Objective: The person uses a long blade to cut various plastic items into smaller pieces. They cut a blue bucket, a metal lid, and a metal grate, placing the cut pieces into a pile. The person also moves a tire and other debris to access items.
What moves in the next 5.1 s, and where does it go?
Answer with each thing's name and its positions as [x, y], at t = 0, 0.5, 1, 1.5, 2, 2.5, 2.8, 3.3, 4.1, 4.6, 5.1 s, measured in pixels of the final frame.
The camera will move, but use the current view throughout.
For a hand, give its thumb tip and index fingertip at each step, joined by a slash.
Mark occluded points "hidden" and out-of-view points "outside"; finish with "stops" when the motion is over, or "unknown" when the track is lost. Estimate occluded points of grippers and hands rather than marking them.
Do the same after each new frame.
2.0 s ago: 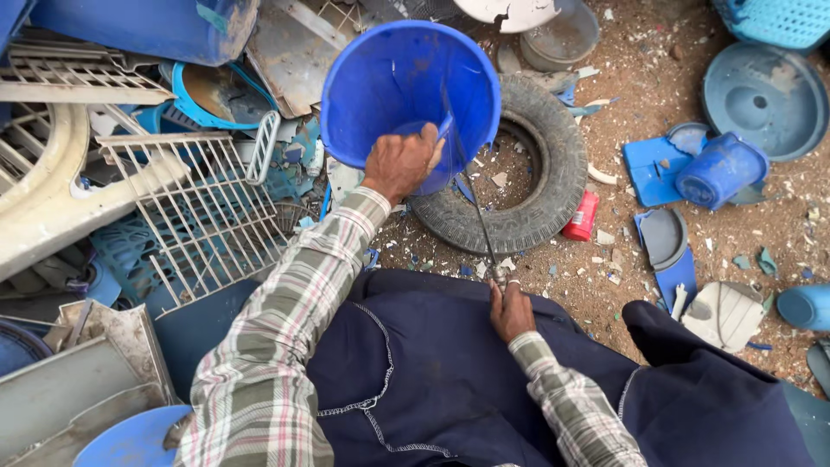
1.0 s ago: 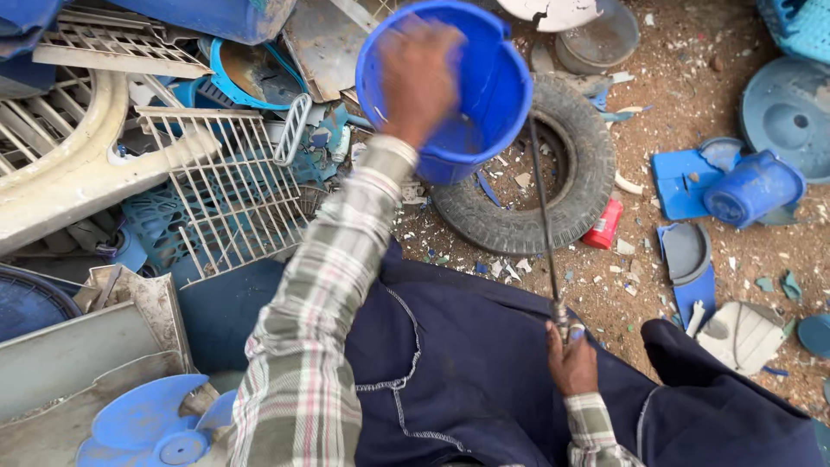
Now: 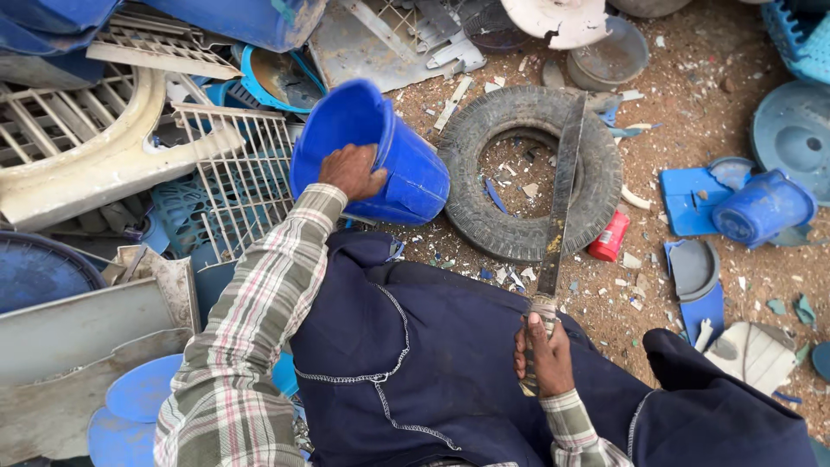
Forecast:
long machete: [559, 223] [559, 162] [538, 191] [737, 294] [517, 208] [497, 245] [498, 220] [516, 295] [543, 242] [745, 347] [522, 220]
large blue plastic bucket: [372, 156] [460, 94] [479, 110] [472, 107] [461, 109] [454, 107] [446, 104] [446, 104] [454, 128] [430, 130] [415, 147]
left hand: [391, 182]/[379, 168] [443, 132]/[448, 131] [450, 159]/[453, 147] [436, 152]/[443, 144] [443, 144]/[438, 130] [444, 136]/[442, 124] [457, 145]/[440, 118] [449, 144]/[443, 114] [416, 69]/[405, 71] [372, 84]/[361, 91] [359, 96]/[338, 108]
right hand: [534, 316]/[526, 324] [540, 295]/[538, 299] [542, 285]/[542, 304] [583, 323]/[571, 307] [509, 319]/[516, 323] [497, 322]/[509, 330] [496, 297]/[508, 311] [501, 301]/[508, 312] [545, 341]/[548, 353] [646, 361]/[644, 338] [514, 300]/[513, 322]

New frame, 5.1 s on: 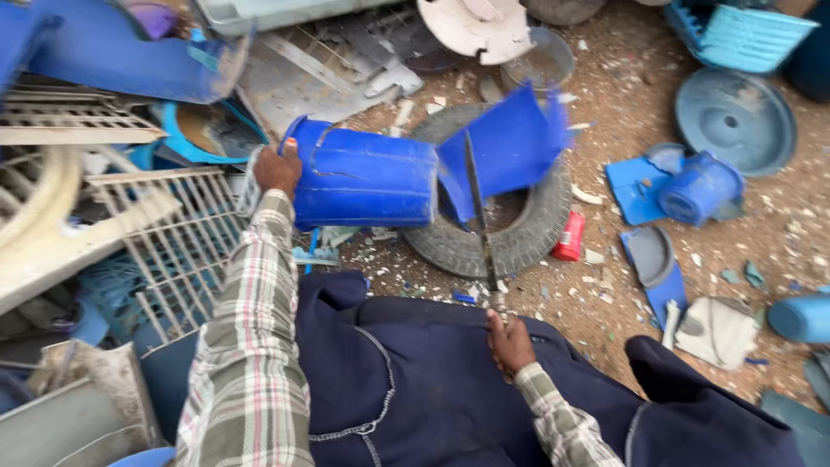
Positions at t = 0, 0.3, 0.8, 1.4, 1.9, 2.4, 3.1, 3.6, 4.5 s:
long machete: [484, 231] [491, 207] [500, 199] [412, 235] [404, 226] [474, 207] [432, 248] [465, 295] [453, 208]
large blue plastic bucket: [363, 175] [350, 188] [366, 163] [363, 252] [356, 255] [355, 181] [373, 161] [390, 170] [415, 192]
left hand: [295, 132]/[275, 148] [294, 150]/[290, 156] [427, 219]/[416, 208] [442, 263]/[453, 243] [367, 307]/[342, 330] [346, 244]/[335, 247] [347, 213]/[340, 215] [362, 227]/[351, 226] [379, 254]/[363, 250]
right hand: [490, 313]/[493, 336] [495, 311]/[502, 331] [492, 301]/[496, 321] [455, 327]/[472, 325] [447, 319]/[465, 322] [479, 331]/[486, 340] [471, 336]/[489, 334] [455, 307]/[464, 307] [468, 302]/[478, 317]

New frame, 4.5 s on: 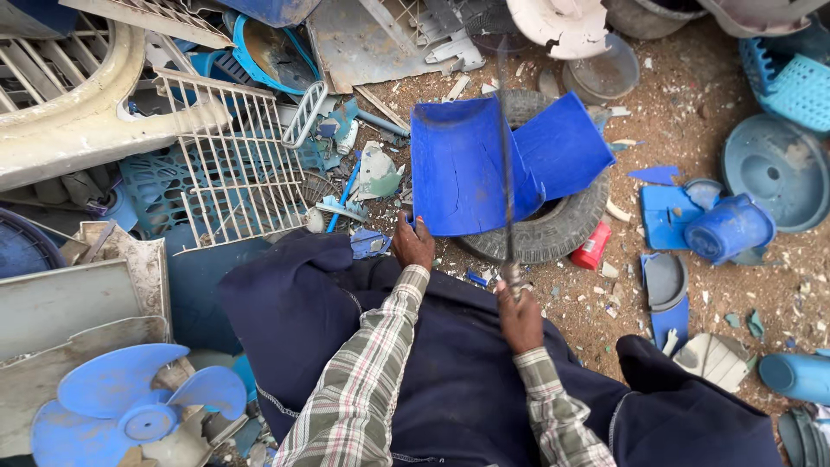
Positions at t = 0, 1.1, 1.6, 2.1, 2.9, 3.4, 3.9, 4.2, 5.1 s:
long machete: [507, 188] [587, 180] [559, 198] [539, 166] [675, 219] [750, 213] [688, 172] [622, 149] [539, 33]
large blue plastic bucket: [469, 166] [458, 169] [403, 144] outside hidden hidden hidden hidden hidden
flat blue bucket piece: [564, 145] [564, 145] [564, 145] [564, 145] [570, 149] [601, 140] outside hidden hidden
cracked blue bucket piece: hidden [531, 228] [531, 228] outside hidden hidden hidden hidden hidden
left hand: [420, 218]/[404, 211] [411, 207]/[401, 200] [395, 182]/[396, 178] outside [529, 174]/[525, 175] [591, 179]/[600, 169] outside [398, 19]/[413, 12] outside
right hand: [501, 282]/[505, 300] [565, 294]/[565, 313] [534, 325]/[527, 337] [514, 294]/[503, 303] [665, 276]/[638, 285] [721, 268]/[692, 269] [663, 227]/[638, 234] [609, 215]/[587, 226] [574, 30]/[575, 32]

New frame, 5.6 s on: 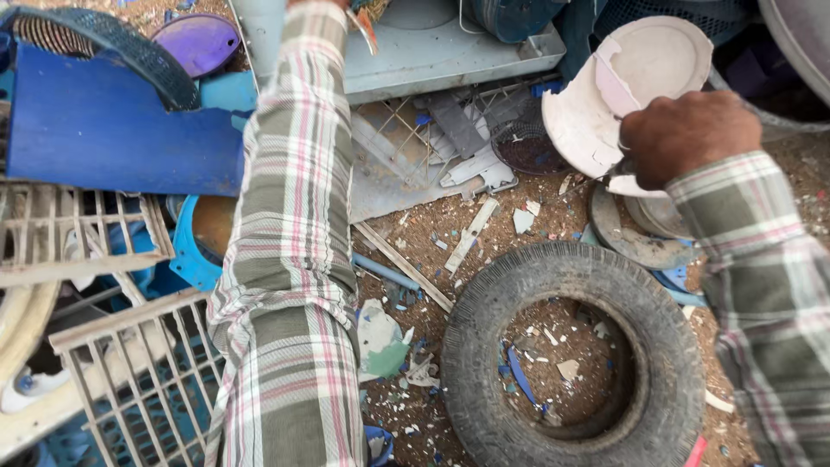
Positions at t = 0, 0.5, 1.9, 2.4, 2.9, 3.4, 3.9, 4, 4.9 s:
right hand: [643, 169]/[643, 157] [645, 198]/[650, 183] outside outside outside outside outside outside outside

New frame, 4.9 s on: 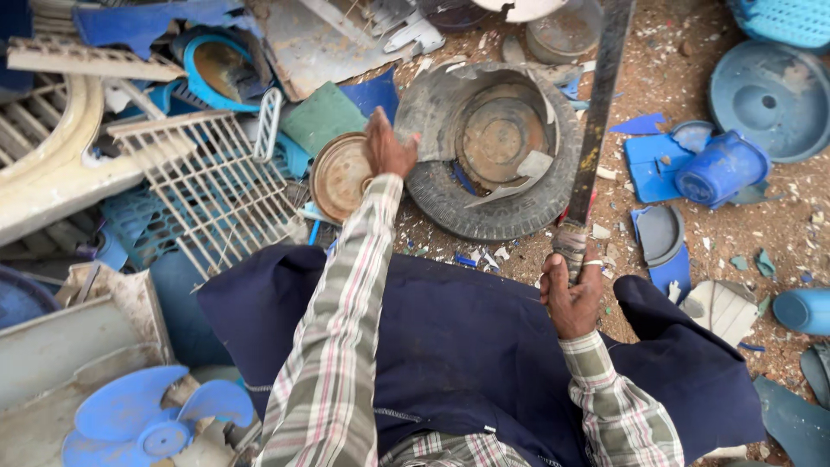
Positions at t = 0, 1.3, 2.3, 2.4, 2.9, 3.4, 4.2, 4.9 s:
long machete: [589, 149] hidden [503, 175] [495, 170] [474, 174] [633, 206] [504, 212] [576, 249]
broken gray bucket: [482, 130] [450, 143] [389, 157] [406, 155] [407, 174] [439, 180] [434, 167] [411, 146]
left hand: [413, 136]/[370, 106] [386, 213]/[366, 198] [384, 203]/[363, 194] [391, 201]/[376, 193] [379, 204]/[364, 193] [421, 233]/[414, 229] [413, 224]/[404, 224] [412, 203]/[403, 202]
right hand: [556, 256]/[560, 248] [555, 251]/[571, 244] [488, 265]/[487, 290] [486, 265]/[484, 287] [469, 257]/[469, 282] [589, 265]/[573, 264] [504, 303]/[496, 315] [529, 324]/[519, 316]

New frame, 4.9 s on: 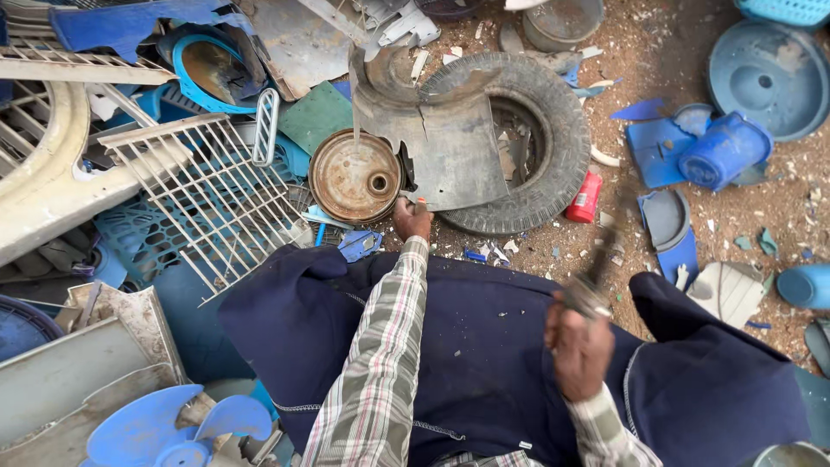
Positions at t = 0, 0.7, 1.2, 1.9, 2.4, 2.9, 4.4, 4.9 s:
long machete: [612, 236] [694, 291] [553, 220] [570, 149] [533, 122] [487, 132] [523, 207] [756, 314]
broken gray bucket: [428, 136] [414, 124] [413, 122] [387, 126] outside hidden hidden hidden
round rusty metal lid: [355, 176] [355, 176] [355, 176] [355, 176] [355, 176] [355, 176] [468, 224] [466, 230]
left hand: [423, 197]/[413, 197] [417, 184]/[417, 189] [413, 178]/[414, 188] [396, 166]/[382, 158] outside [146, 36]/[130, 17] [439, 232]/[416, 234] [436, 242]/[421, 242]
right hand: [567, 318]/[553, 309] [575, 317]/[556, 292] [553, 294]/[548, 297] [602, 277]/[593, 304] [559, 221]/[545, 236] [523, 229]/[511, 247] [524, 312]/[528, 318] [717, 313]/[690, 307]

